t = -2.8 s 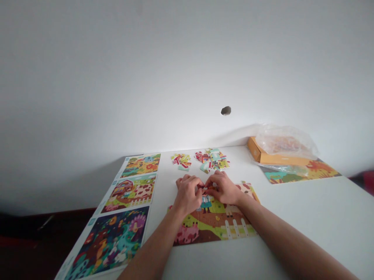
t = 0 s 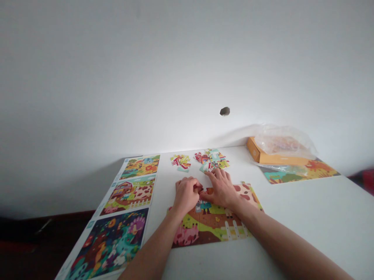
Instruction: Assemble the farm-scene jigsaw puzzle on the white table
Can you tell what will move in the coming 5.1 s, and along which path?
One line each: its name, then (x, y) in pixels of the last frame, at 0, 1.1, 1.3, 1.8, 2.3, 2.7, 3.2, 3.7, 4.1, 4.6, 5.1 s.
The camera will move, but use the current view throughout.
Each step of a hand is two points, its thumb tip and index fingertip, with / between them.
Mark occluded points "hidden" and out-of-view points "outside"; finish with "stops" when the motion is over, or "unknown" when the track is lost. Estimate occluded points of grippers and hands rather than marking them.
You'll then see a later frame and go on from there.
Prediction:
partly assembled farm puzzle: (213, 219) (213, 219) (213, 218) (216, 219) (217, 218) (220, 221) (221, 220) (221, 220) (219, 217) stops
left hand: (196, 188)/(201, 190) (184, 179)/(185, 178) (183, 179)/(183, 181) (186, 176)/(186, 179) (216, 206)/(216, 189) (217, 212)/(217, 193) (217, 207)/(217, 192) (216, 204)/(212, 182) (210, 192)/(208, 179) (199, 178)/(200, 172) (194, 172)/(194, 171)
right hand: (201, 194)/(205, 173) (212, 196)/(200, 189) (205, 204)/(198, 202) (209, 204)/(204, 203) (221, 178)/(223, 175) (233, 173)/(234, 170) (222, 174)/(219, 165) (203, 161)/(201, 155) (211, 166)/(213, 157) (215, 163)/(211, 163) (205, 177)/(201, 173)

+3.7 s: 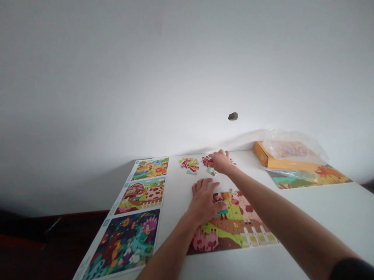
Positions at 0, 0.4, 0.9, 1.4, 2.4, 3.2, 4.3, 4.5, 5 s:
pale blue puzzle piece with red stripe: hidden hidden hidden hidden hidden (210, 179) (213, 170) (213, 170) hidden
left hand: (225, 206)/(220, 185) (218, 195)/(217, 182) (207, 180)/(209, 175) (203, 175)/(202, 173) (204, 177)/(204, 172) (207, 187)/(208, 175) (201, 180)/(205, 173) (206, 185)/(211, 176) (203, 186)/(210, 178)
right hand: (210, 164)/(209, 158) (218, 169)/(220, 161) (223, 166)/(219, 166) (213, 180)/(210, 175) (230, 163)/(230, 164) (214, 183)/(208, 172) (221, 169)/(220, 169) (219, 172)/(216, 166) (212, 178)/(209, 167)

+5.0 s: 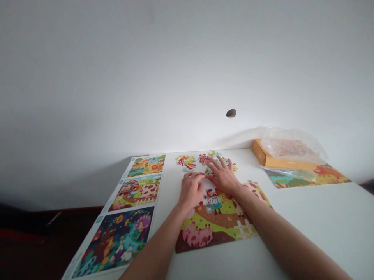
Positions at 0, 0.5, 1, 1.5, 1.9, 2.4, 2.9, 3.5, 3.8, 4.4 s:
red puzzle piece with blue window: hidden (200, 166) (199, 167) (201, 173) (204, 172) (205, 173) (205, 173) (205, 174) (204, 176) (202, 190)
left hand: (200, 184)/(207, 176) (193, 184)/(199, 171) (197, 183)/(200, 173) (198, 175)/(199, 173) (202, 175)/(201, 170) (201, 174)/(201, 172) (200, 174)/(201, 173) (200, 174)/(200, 172) (200, 174)/(200, 170) (196, 183)/(203, 180)
right hand: (208, 176)/(206, 165) (206, 184)/(202, 175) (207, 182)/(202, 172) (207, 180)/(201, 171) (210, 169)/(210, 173) (212, 168)/(212, 173) (213, 167)/(212, 173) (213, 167)/(213, 174) (209, 173)/(210, 177) (204, 189)/(207, 190)

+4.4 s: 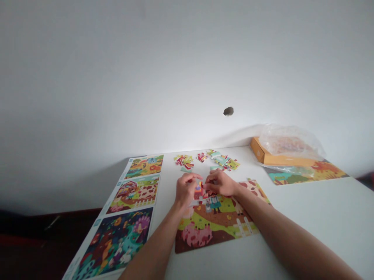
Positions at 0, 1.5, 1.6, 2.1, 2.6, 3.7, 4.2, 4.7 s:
red puzzle piece with blue window: (200, 189) (201, 196) (201, 195) (200, 196) stops
left hand: (195, 182)/(202, 179) (194, 185)/(201, 188) (194, 185)/(200, 188) (194, 185)/(201, 189) (193, 187)/(201, 189) (192, 188)/(200, 190) stops
right hand: (203, 188)/(206, 190) (203, 195)/(208, 191) (203, 195)/(208, 191) (203, 196)/(203, 185) (216, 217)/(202, 207) (211, 217)/(207, 203) (209, 223)/(197, 200) (210, 225)/(195, 207)

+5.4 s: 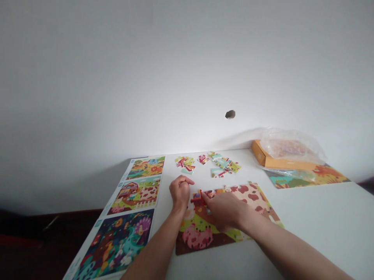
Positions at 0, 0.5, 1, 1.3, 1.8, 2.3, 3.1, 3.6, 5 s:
pale blue puzzle piece with red stripe: (217, 173) (217, 173) (217, 173) (217, 173) (214, 174) (207, 175) (198, 173) stops
left hand: (186, 185)/(194, 184) (186, 185)/(195, 184) (186, 186)/(194, 184) (188, 184)/(195, 182) (190, 184)/(196, 181) (201, 179)/(201, 169) (193, 176)/(192, 169) stops
right hand: (216, 224)/(201, 194) (228, 232)/(221, 220) unknown

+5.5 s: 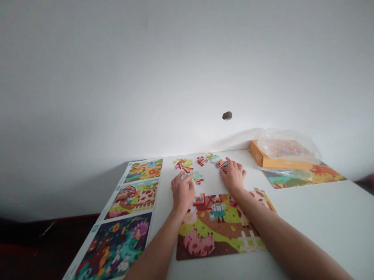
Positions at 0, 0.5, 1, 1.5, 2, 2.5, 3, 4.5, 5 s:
red and blue striped puzzle piece: (224, 167) (201, 177) (196, 177) (197, 177) hidden hidden hidden hidden hidden
green puzzle piece: hidden (230, 167) (226, 167) (223, 167) (198, 175) (197, 177) hidden (194, 176) (194, 176)
red, yellow and purple puzzle piece: hidden hidden hidden hidden hidden (223, 167) (204, 176) (193, 187) (189, 196)
left hand: (190, 182)/(193, 174) (197, 178)/(195, 170) (191, 179)/(190, 171) (192, 178)/(193, 173) (192, 176)/(193, 170) (192, 179)/(193, 173) (199, 179)/(199, 171) unknown
right hand: (223, 169)/(226, 158) (204, 185)/(202, 168) (227, 170)/(232, 158) (223, 169)/(221, 167) (211, 177)/(210, 164) (222, 170)/(226, 159) (209, 173)/(208, 172) (199, 187)/(200, 191) (198, 197)/(199, 199)

